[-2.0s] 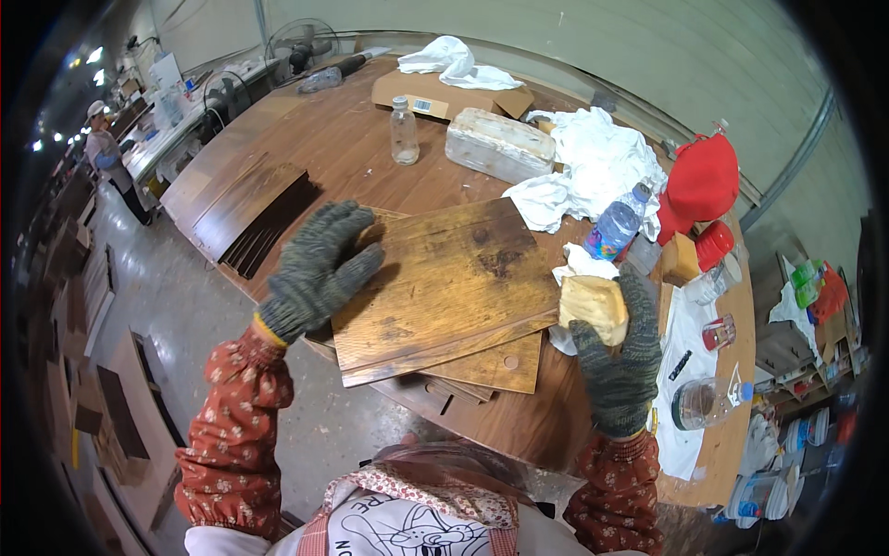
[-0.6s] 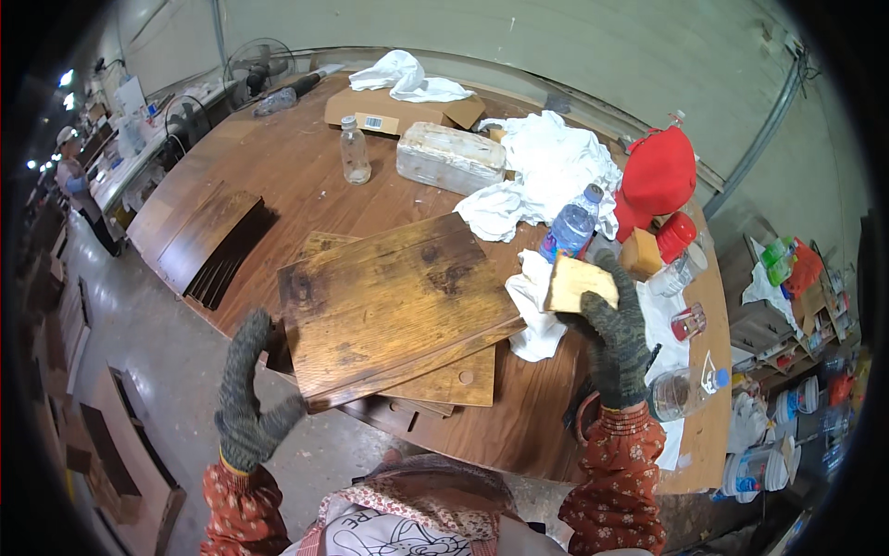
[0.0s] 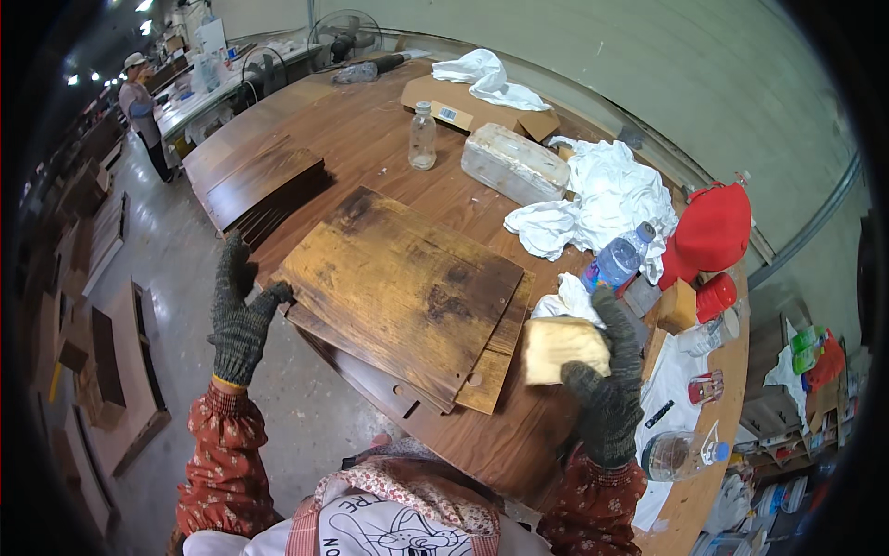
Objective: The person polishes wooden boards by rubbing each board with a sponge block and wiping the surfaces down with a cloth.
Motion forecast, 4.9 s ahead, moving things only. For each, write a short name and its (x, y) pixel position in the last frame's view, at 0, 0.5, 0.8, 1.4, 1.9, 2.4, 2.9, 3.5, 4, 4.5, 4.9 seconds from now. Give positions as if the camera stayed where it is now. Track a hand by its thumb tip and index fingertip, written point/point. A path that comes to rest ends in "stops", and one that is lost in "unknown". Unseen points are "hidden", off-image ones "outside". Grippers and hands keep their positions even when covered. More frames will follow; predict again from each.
rustic brown wooden board: (400, 292) (410, 290) (412, 284) (407, 289) (436, 302) (445, 304) (436, 298) (439, 311) (443, 326) (459, 325) (448, 302)
yellow sponge block: (564, 350) (461, 388) (561, 252) (543, 280) (524, 387) (567, 386) (512, 416) (584, 238) (507, 370) (594, 271) (543, 360)
left hand: (280, 288)/(239, 240) (341, 263)/(306, 219) (352, 277)/(314, 224) (334, 328)/(318, 221) (391, 262)/(406, 199) (437, 274)/(445, 223) (439, 230)/(423, 198) (449, 250)/(439, 204) (470, 262)/(469, 215) (371, 332)/(375, 271) (367, 278)/(369, 237)
right hand: (554, 375)/(594, 300) (466, 420)/(477, 348) (550, 265)/(573, 214) (542, 292)/(565, 238) (492, 415)/(541, 335) (540, 405)/(582, 354) (504, 439)/(524, 373) (566, 253)/(592, 207) (513, 385)/(513, 327) (602, 281)/(609, 245) (559, 368)/(553, 309)

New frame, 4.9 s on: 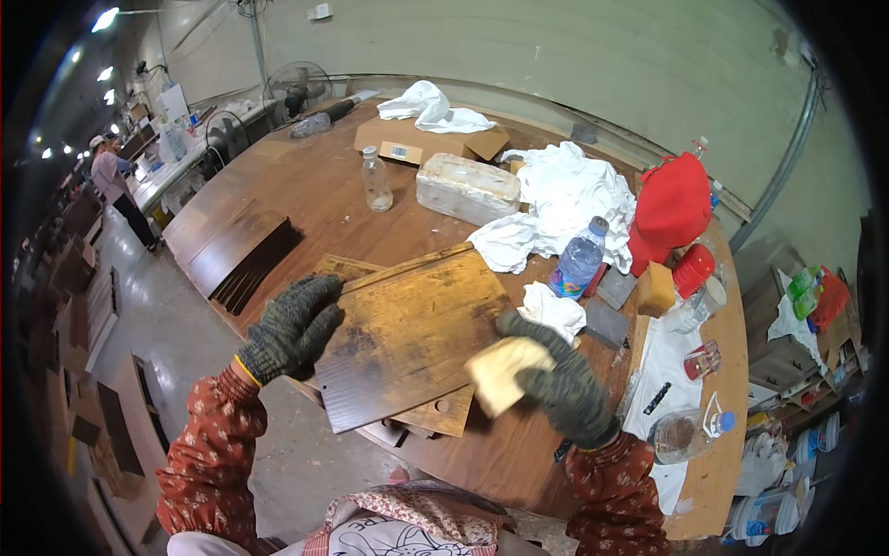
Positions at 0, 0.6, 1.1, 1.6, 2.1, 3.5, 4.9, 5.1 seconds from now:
rustic brown wooden board: (410, 334) (401, 335) (400, 339) (399, 338) (400, 335) (402, 338) (389, 342) (376, 340)
yellow sponge block: (507, 373) (541, 330) (661, 358) (596, 350) (538, 352) (617, 332) (628, 399) (628, 399)
white wiping cloth: (553, 311) (553, 311) (553, 311) (553, 311) (553, 311) (553, 311) (485, 321) (421, 335)
left hand: (338, 324)/(333, 286) (340, 308)/(332, 271) (329, 306)/(325, 272) (329, 308)/(319, 274) (332, 314)/(324, 272) (334, 317)/(328, 286) (351, 308)/(343, 278) (347, 304)/(344, 274)
right hand: (520, 377)/(511, 322) (554, 330)/(543, 301) (649, 357)/(679, 328) (588, 367)/(618, 321) (538, 372)/(561, 312) (621, 335)/(638, 314) (440, 379)/(429, 337) (387, 411)/(378, 374)

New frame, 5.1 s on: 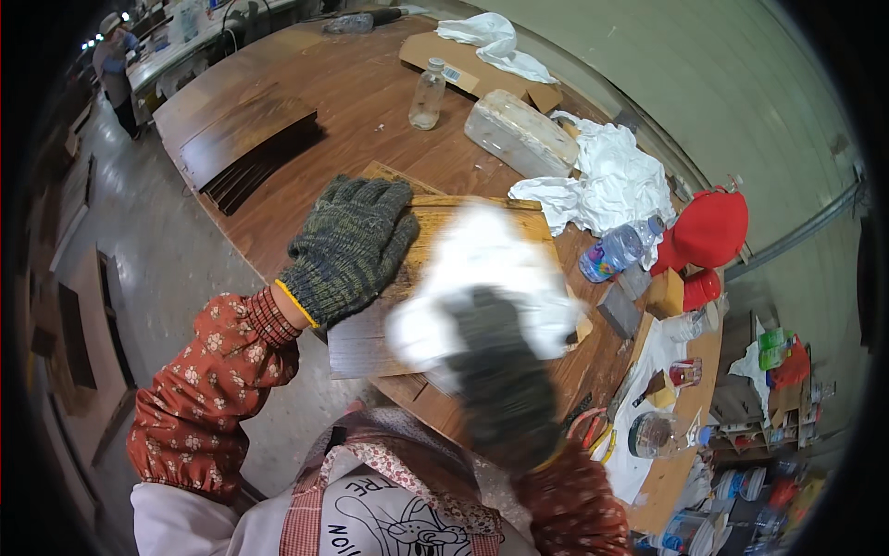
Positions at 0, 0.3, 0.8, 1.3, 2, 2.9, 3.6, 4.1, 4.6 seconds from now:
rustic brown wooden board: (421, 278) (439, 287) (448, 285) (429, 271) (381, 259) (371, 271) (393, 275) (443, 279) (443, 279)
white wiping cloth: (479, 285) (520, 318) (573, 334) (619, 252) (487, 205) (401, 192) (441, 194) (621, 244) (311, 264)
left hand: (396, 228)/(397, 191) (400, 236)/(398, 199) (403, 229)/(402, 195) (343, 376)/(381, 337) (375, 390)/(408, 344) (393, 373)/(413, 343) (392, 374)/(413, 352) (283, 332)/(299, 279) (311, 228)/(302, 162)
right hand: (434, 368)/(431, 323) (457, 381)/(474, 325) (593, 360)/(588, 336) (651, 257)/(664, 215) (476, 213)/(491, 172) (383, 236)/(377, 194) (437, 251)/(430, 214) (643, 247)/(651, 220) (332, 266)/(311, 212)

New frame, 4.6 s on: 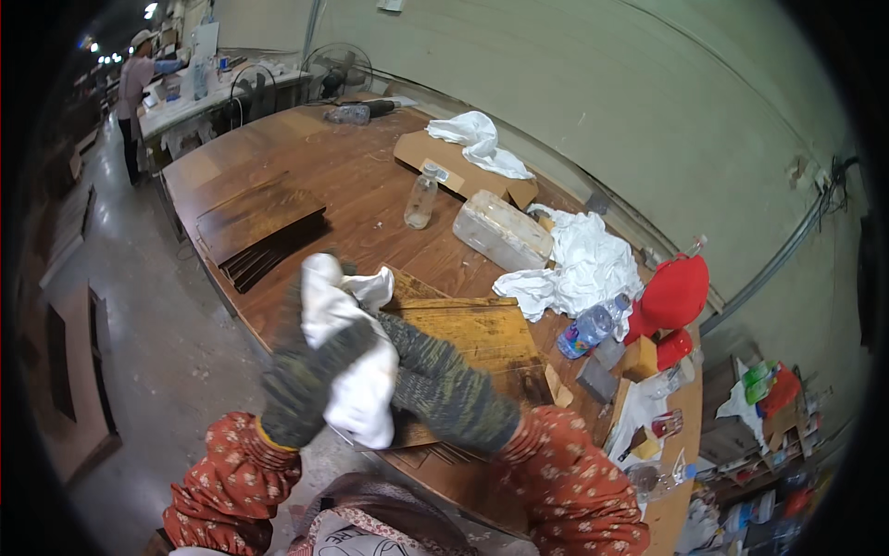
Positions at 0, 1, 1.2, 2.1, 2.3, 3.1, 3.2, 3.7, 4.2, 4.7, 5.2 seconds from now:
rustic brown wooden board: (465, 347) (465, 347) (465, 347) (432, 376) (435, 386) (426, 374) (424, 375) (435, 385) (422, 360) stops
white wiping cloth: (350, 347) (168, 198) (215, 245) (306, 302) (395, 335) (335, 278) (323, 250) (386, 349) (414, 425) (400, 421) (407, 431)
left hand: (352, 320)/(337, 264) (214, 184)/(205, 144) (253, 221)/(244, 161) (312, 314)/(309, 289) (370, 363)/(387, 315) (336, 297)/(331, 266) (334, 287)/(329, 261) (352, 382)/(358, 343) (366, 464)/(377, 425) (358, 464)/(366, 429) (352, 463)/(373, 430)
right hand: (369, 350)/(347, 306) (598, 377)/(599, 363) (595, 357)/(608, 334) (394, 293)/(395, 272) (401, 299)/(395, 276) (397, 300)/(393, 281) (398, 300)/(394, 281) (398, 298)/(395, 278) (398, 285)/(405, 269) stops

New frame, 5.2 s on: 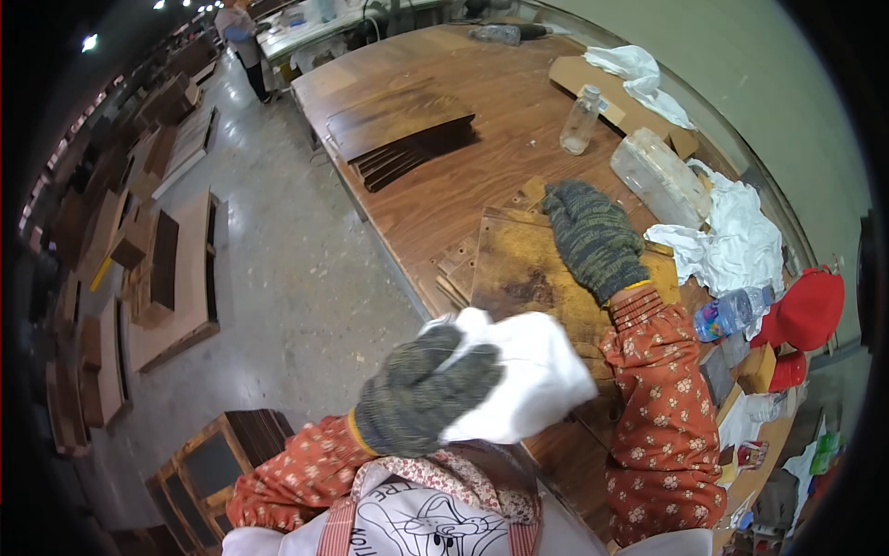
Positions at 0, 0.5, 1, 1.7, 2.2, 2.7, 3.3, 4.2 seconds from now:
rustic brown wooden board: (560, 297) (542, 348) (610, 307) (593, 305) (580, 308) (578, 311) (584, 295) (583, 304)
white wiping cloth: (521, 373) (487, 185) (550, 342) (548, 330) (700, 410) (809, 299) (731, 282) hidden
blue-labelled plastic bottle: (731, 313) (731, 313) (731, 313) (731, 313) (731, 313) (731, 313) (770, 322) (826, 336)
left hand: (448, 392)/(483, 362) (462, 274)/(421, 165) (599, 237)/(582, 225) (588, 233)/(571, 224) (581, 228)/(569, 218) (581, 240)/(580, 226) (596, 248)/(585, 233) (598, 247)/(588, 228)
right hand: (544, 207)/(554, 191) (575, 195)/(564, 172) (561, 365)/(602, 307) (552, 371)/(577, 324) (722, 429)/(725, 408) (791, 327)/(814, 314) (725, 300)/(738, 272) (682, 280)/(697, 261)

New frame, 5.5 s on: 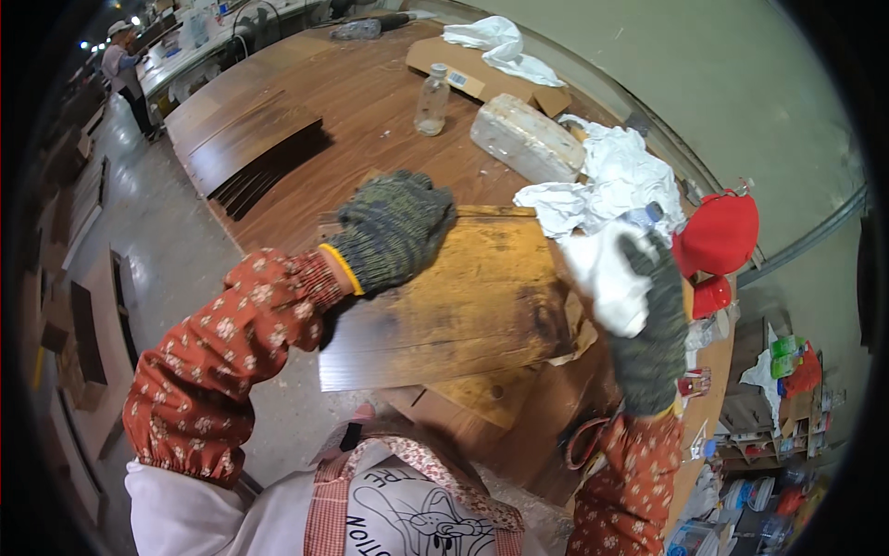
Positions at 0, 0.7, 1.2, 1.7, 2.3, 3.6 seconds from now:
rustic brown wooden board: (447, 303) (448, 305) (457, 301) (453, 321) (448, 304) (402, 307)
white wiping cloth: (608, 275) (524, 319) (581, 274) (493, 259) (510, 345) (384, 214)
left hand: (448, 218)/(435, 209) (446, 225)/(436, 216) (440, 221)/(432, 206) (440, 234)/(448, 208) (446, 230)/(445, 210) (379, 366)/(402, 354)
right hand: (611, 292)/(626, 243) (504, 365)/(520, 303) (561, 299)/(559, 279) (495, 299)/(491, 241) (520, 373)/(530, 331) (405, 251)/(394, 199)

